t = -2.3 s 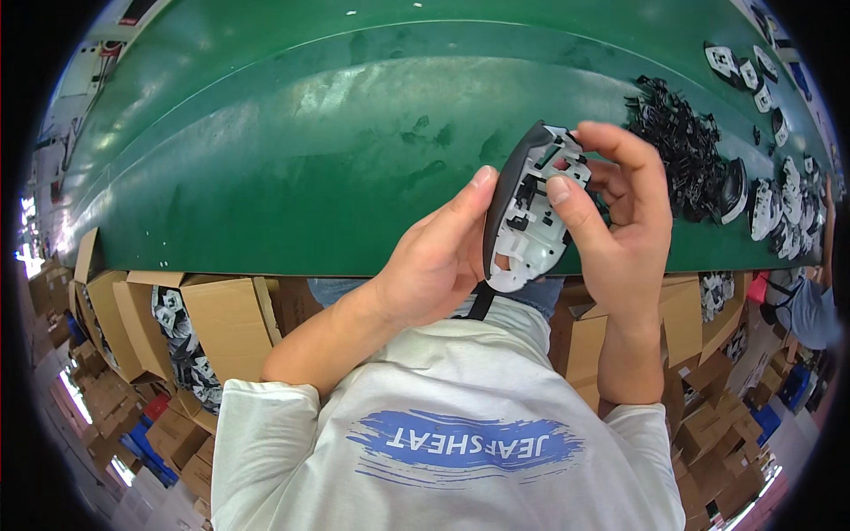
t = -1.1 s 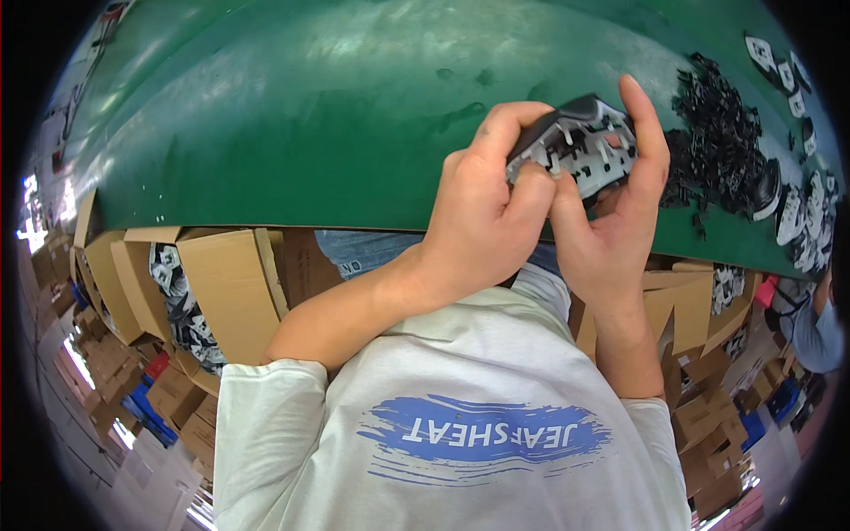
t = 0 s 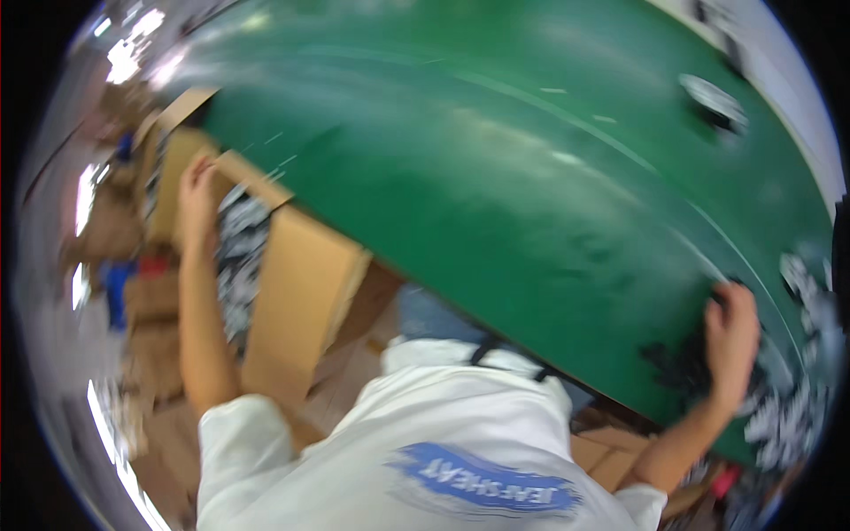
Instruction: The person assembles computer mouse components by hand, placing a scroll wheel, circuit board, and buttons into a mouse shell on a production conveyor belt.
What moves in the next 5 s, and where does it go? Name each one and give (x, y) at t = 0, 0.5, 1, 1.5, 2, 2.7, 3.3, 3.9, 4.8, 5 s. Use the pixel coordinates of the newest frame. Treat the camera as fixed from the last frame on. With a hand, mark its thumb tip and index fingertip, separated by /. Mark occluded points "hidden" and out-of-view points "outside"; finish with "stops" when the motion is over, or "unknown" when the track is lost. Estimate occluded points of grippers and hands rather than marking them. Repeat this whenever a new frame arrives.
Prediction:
black and white mouse shell: (713, 104) (724, 102) (759, 224) (750, 226) (646, 267) (625, 329) (634, 329) (624, 340) (624, 317) (625, 317)
small black plastic button piece: hidden hidden (685, 281) (681, 325) (645, 277) (654, 308) (623, 313) (606, 330) (614, 312) (615, 313)
left hand: (211, 166)/(208, 156) (716, 117)/(725, 88) (656, 140)/(662, 132) (741, 207)/(739, 165) (623, 265)/(607, 209) (598, 260)/(638, 264) (631, 287)/(643, 258) (624, 302)/(638, 275) (592, 327)/(625, 275) (594, 322)/(625, 271)
right hand: (720, 305)/(724, 289) (688, 314)/(695, 305) (689, 290)/(701, 275) (682, 335)/(693, 322) (659, 283)/(666, 266) (666, 307)/(684, 298) (619, 327)/(634, 330) (612, 334)/(622, 334) (617, 336)/(665, 290) (610, 332)/(665, 290)

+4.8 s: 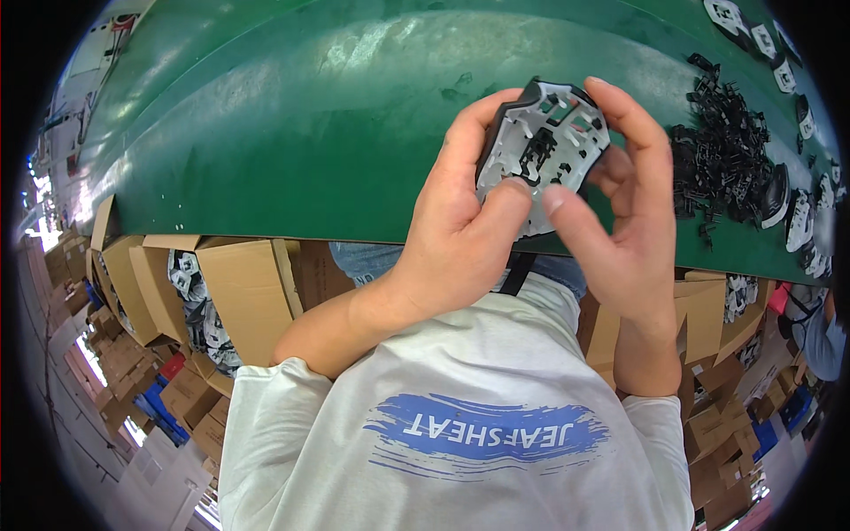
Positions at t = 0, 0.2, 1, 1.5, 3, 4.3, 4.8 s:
black and white mouse shell: (543, 153) (547, 152) (182, 210) (177, 287) hidden hidden hidden
black and white mouse shell: (725, 17) (725, 17) (725, 17) hidden outside outside outside
small black plastic button piece: hidden hidden hidden hidden (499, 105) (535, 142) (533, 145)
left hand: (518, 188)/(526, 101) (520, 179)/(523, 96) (186, 215)/(186, 177) (153, 293)/(161, 283) outside (368, 29)/outside (341, 37)/outside
right hand: (560, 183)/(592, 92) (554, 183)/(592, 91) (617, 206)/(620, 140) (646, 108)/(645, 84) (512, 132)/(531, 104) (536, 160)/(554, 123) (548, 163)/(566, 132)

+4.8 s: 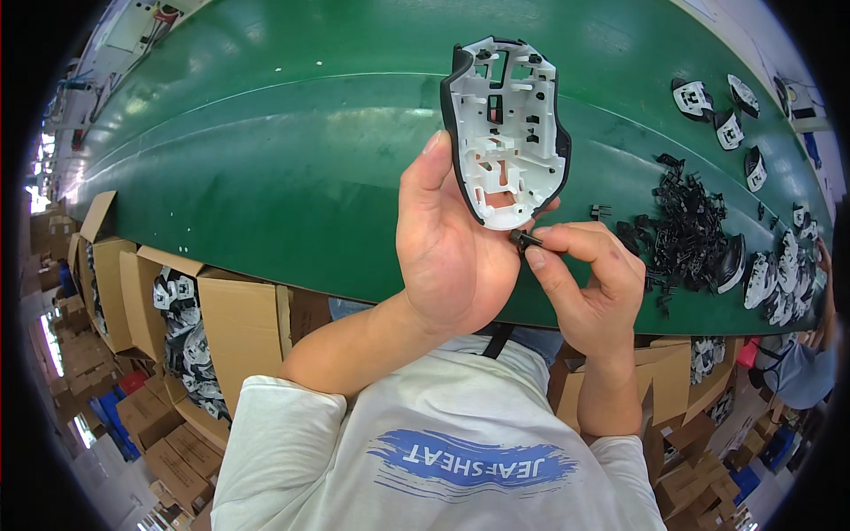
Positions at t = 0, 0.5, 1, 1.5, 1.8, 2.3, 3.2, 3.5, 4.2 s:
black and white mouse shell: (506, 134) (543, 192) (555, 217) (558, 233) (541, 227) (557, 220) (153, 329) hidden hidden
black and white mouse shell: (691, 98) (691, 98) (691, 98) (691, 98) (691, 98) (691, 98) (691, 98) (691, 98) (685, 79)
small black plastic button piece: (523, 240) (547, 190) (559, 212) (556, 229) (539, 226) (550, 220) hidden hidden hidden
left hand: (402, 139)/(498, 114) (473, 189)/(537, 170) (520, 217)/(552, 193) (541, 266)/(548, 198) (522, 253)/(530, 199) (526, 241)/(529, 188) (134, 327)/(141, 318) (97, 280)/(98, 276) (666, 92)/(663, 49)
right hand: (532, 254)/(548, 233) (563, 209)/(582, 209) (568, 220)/(581, 214) (580, 226)/(603, 205) (543, 258)/(590, 202) (553, 241)/(599, 179) (602, 201)/(598, 180) (612, 224)/(611, 205) (622, 224)/(632, 209)

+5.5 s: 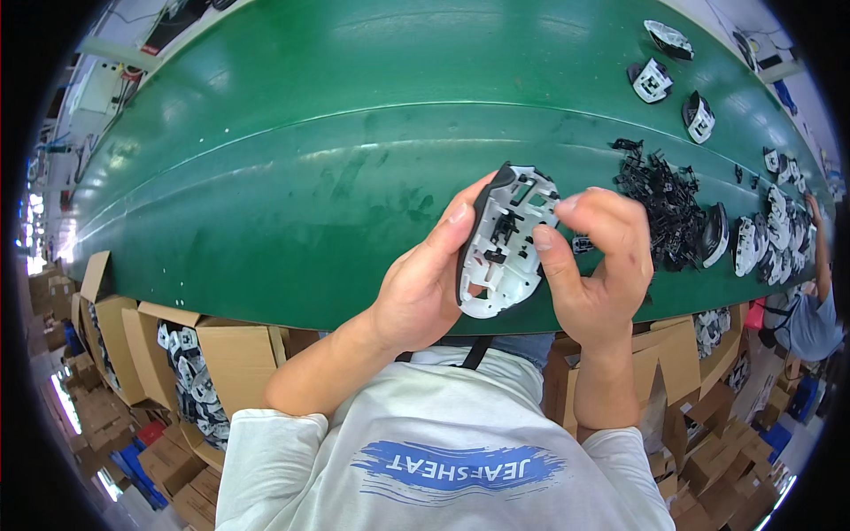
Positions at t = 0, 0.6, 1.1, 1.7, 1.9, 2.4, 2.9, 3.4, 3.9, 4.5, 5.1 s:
black and white mouse shell: (507, 242) (484, 244) (482, 252) (290, 235) (155, 306) hidden hidden hidden hidden hidden hidden
black and white mouse shell: (651, 81) (651, 81) (651, 81) (651, 81) (651, 81) (651, 81) (651, 81) (611, 58) (450, 150) (433, 156) (433, 157)
small black plastic button piece: (503, 232) (489, 238) (488, 245) hidden hidden hidden hidden hidden hidden hidden hidden
small black plastic button piece: hidden hidden hidden hidden hidden hidden (537, 210) (580, 200) (464, 206) (508, 205) hidden
left hand: (462, 205)/(512, 178) (477, 267)/(478, 196) (462, 266)/(473, 209) (296, 256)/(298, 216) (146, 307)/(149, 300) (142, 380)/(148, 376) (440, 54)/(445, 42) (607, 66)/(594, 48) (413, 142)/(455, 128) (421, 159)/(435, 125) (430, 163)/(438, 124)
right hand: (535, 230)/(554, 209) (513, 245)/(533, 186) (494, 265)/(532, 187) (502, 279)/(525, 201) (591, 239)/(601, 216) (586, 212)/(578, 197) (552, 232)/(552, 222) (589, 225)/(591, 213) (483, 229)/(483, 215) (526, 208)/(526, 195) (513, 223)/(514, 209)

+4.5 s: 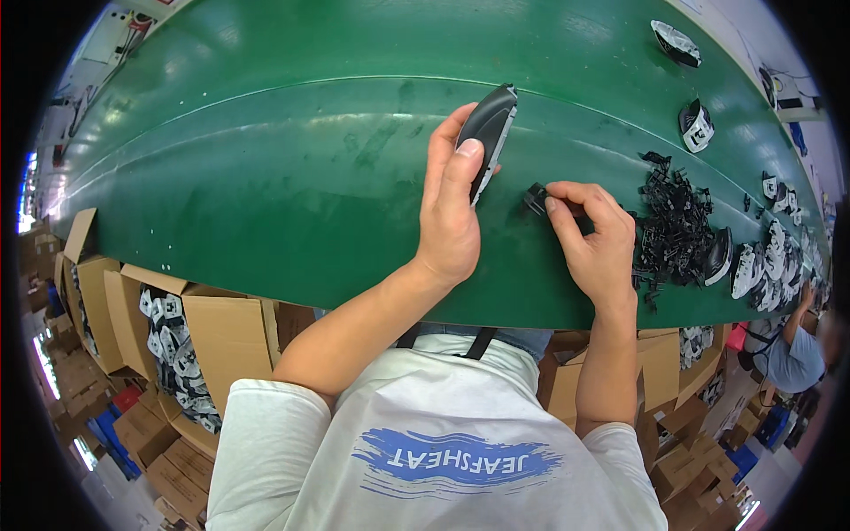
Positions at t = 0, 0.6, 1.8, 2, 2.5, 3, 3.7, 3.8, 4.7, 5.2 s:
black and white mouse shell: (487, 139) (491, 138) (499, 170) (503, 167) (524, 221) (534, 239) (535, 258) (534, 254) (540, 249) (540, 249)
small black plastic button piece: (537, 199) hidden (494, 252) (532, 259) (532, 227) (532, 239) (535, 248) (535, 249) (538, 245) (531, 248)
left hand: (464, 140)/(475, 106) (473, 146)/(479, 106) (438, 167)/(493, 138) (435, 160)/(499, 133) (468, 219)/(519, 182) (489, 232)/(532, 198) (509, 250)/(532, 212) (510, 253)/(532, 214) (521, 274)/(532, 220) (510, 260)/(518, 218)
right hand: (554, 205)/(555, 192) (540, 219)/(543, 205) (505, 248)/(509, 234) (539, 246)/(550, 236) (541, 241)/(558, 237) (550, 244)/(562, 243) (553, 256)/(560, 257) (552, 256)/(560, 259) (557, 253)/(590, 212) (530, 267)/(590, 205)

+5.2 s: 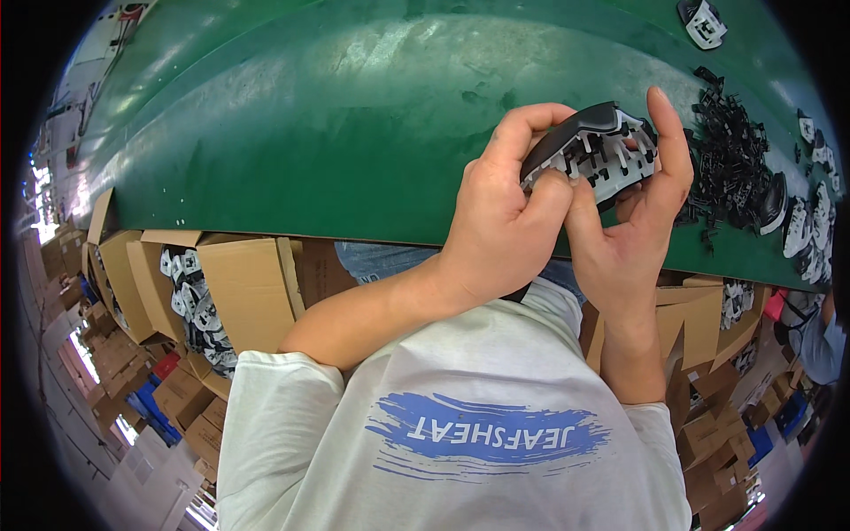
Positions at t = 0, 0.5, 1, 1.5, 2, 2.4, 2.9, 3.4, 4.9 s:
black and white mouse shell: (591, 154) (565, 145) (169, 177) (179, 305) hidden hidden hidden hidden hidden
black and white mouse shell: (703, 23) (703, 23) (703, 23) (703, 23) (703, 23) (693, 4) (543, 24) (581, 112) (602, 150)
small black plastic button piece: (579, 153) (563, 140) (171, 171) hidden hidden hidden hidden hidden hidden
small black plastic button piece: hidden hidden hidden hidden hidden (629, 134) (602, 113) (584, 112) (590, 149)
left hand: (554, 168)/(561, 117) (542, 162)/(545, 114) (164, 194)/(172, 166) (158, 299)/(167, 290) (187, 46)/(186, 30) (699, 24)/outside outside (531, 93)/(577, 67) (570, 176)/(580, 111)
right hand: (579, 179)/(648, 101) (571, 168)/(613, 78) (576, 159)/(577, 110) (578, 131)/(571, 111) (593, 155)/(604, 149) (637, 150)/(647, 143) (611, 119)/(622, 108) (594, 111)/(605, 107) (600, 172)/(653, 85)

